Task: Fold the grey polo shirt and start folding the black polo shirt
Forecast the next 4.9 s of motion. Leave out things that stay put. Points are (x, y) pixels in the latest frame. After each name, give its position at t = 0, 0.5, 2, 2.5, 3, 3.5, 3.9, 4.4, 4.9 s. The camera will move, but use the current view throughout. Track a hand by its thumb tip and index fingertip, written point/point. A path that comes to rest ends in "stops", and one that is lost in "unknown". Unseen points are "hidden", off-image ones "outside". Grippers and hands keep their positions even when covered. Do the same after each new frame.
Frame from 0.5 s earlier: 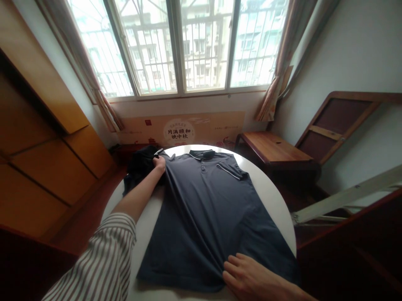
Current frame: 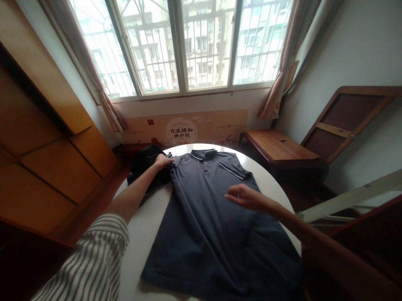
left hand: (174, 160)/(168, 160) (166, 152)/(165, 150) (133, 282)/(150, 277) (127, 277)/(143, 275) (149, 237)/(152, 234) unknown
right hand: (225, 197)/(232, 203) (232, 157)/(235, 156) (273, 296)/(251, 283) (325, 289)/(285, 252) (304, 288)/(280, 253) (201, 189)/(204, 191) stops

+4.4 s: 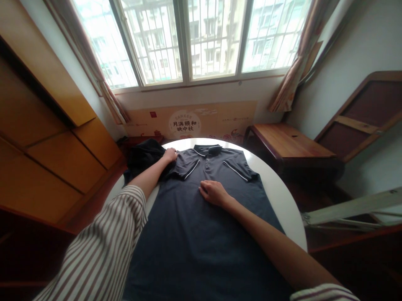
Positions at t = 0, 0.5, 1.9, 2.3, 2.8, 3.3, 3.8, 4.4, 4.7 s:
right hand: (199, 188)/(202, 191) (199, 189)/(202, 191) (310, 295)/(314, 264) (306, 286)/(300, 271) (228, 151)/(228, 152) (223, 150)/(221, 148) (217, 150)/(212, 145) (211, 149)/(208, 150) (218, 150)/(214, 150)

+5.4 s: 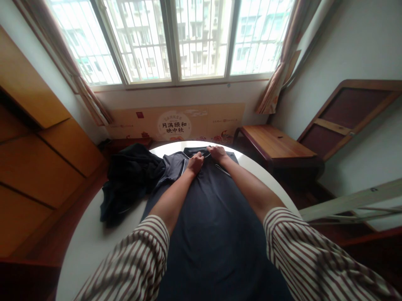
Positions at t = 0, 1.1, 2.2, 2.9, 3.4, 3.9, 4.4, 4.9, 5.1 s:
grey polo shirt: (206, 212) hidden (183, 216) (183, 213) (177, 216) (202, 207) (200, 213) (205, 221) (206, 223)
right hand: (211, 154)/(207, 152) (242, 161)/(243, 161) (180, 140)/(181, 136) (188, 149)/(193, 147) unknown

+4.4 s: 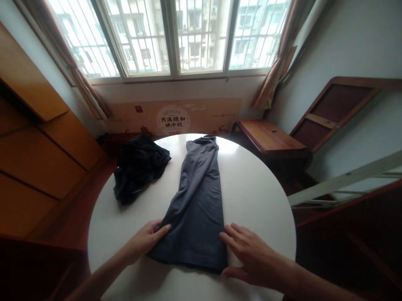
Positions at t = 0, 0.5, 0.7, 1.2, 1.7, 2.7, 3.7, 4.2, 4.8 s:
grey polo shirt: (201, 194) (207, 201) stops
left hand: (174, 225)/(178, 228) (177, 254)/(167, 262) (180, 240)/(167, 251) (206, 168)/(208, 160) (199, 163)/(202, 156) (201, 162)/(203, 157) (218, 159)/(222, 153) (193, 152)/(194, 148) (195, 154)/(199, 149)
right hand: (222, 268)/(222, 244) (267, 280)/(258, 282) (259, 269)/(262, 275) (193, 223)/(185, 201) (203, 234)/(191, 225) (202, 173)/(198, 169) (215, 186)/(212, 173) (200, 182)/(198, 173) outside/(179, 260)

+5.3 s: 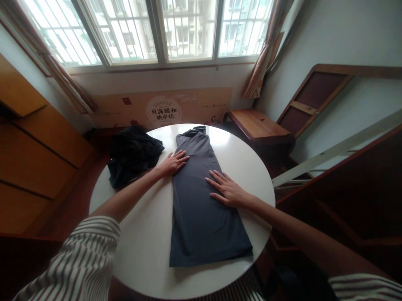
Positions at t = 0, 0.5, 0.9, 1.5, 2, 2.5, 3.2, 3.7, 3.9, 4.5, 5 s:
left hand: (184, 164)/(189, 158) (169, 255)/(162, 247) (168, 270)/(166, 273) (179, 188)/(175, 193) (181, 179)/(188, 176) (214, 176)/(219, 168) unknown
right hand: (211, 195)/(205, 178) (200, 203)/(185, 202) (181, 185)/(174, 175) (174, 216)/(173, 194) (206, 270)/(190, 253) (229, 213)/(236, 219) (238, 256)/(237, 252) (233, 249)/(241, 249) (214, 187)/(215, 189) (202, 185)/(199, 175) (198, 173)/(198, 161)

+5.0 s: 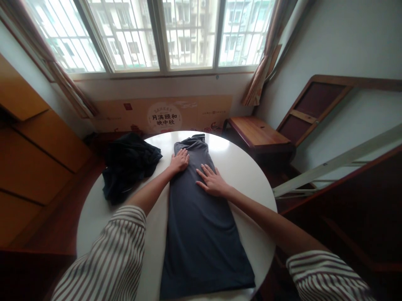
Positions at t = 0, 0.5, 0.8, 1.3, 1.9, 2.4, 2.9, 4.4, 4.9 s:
grey polo shirt: (198, 197) (198, 197) (198, 197) (198, 198) (199, 214) (196, 173) stops
left hand: (189, 156)/(188, 151) (182, 211)/(186, 207) (156, 296)/(172, 278) (171, 276)/(184, 275) (158, 289)/(169, 274) (180, 141)/(179, 146) (181, 145)/(180, 142) (182, 155)/(180, 150) (178, 204)/(182, 193)
right hand: (196, 183)/(196, 171) (227, 258)/(213, 228) (268, 285)/(239, 269) (246, 260)/(230, 260) (276, 281)/(251, 272) (211, 141)/(209, 145) (202, 145)/(203, 144) (183, 208)/(183, 185) (220, 203)/(210, 194)

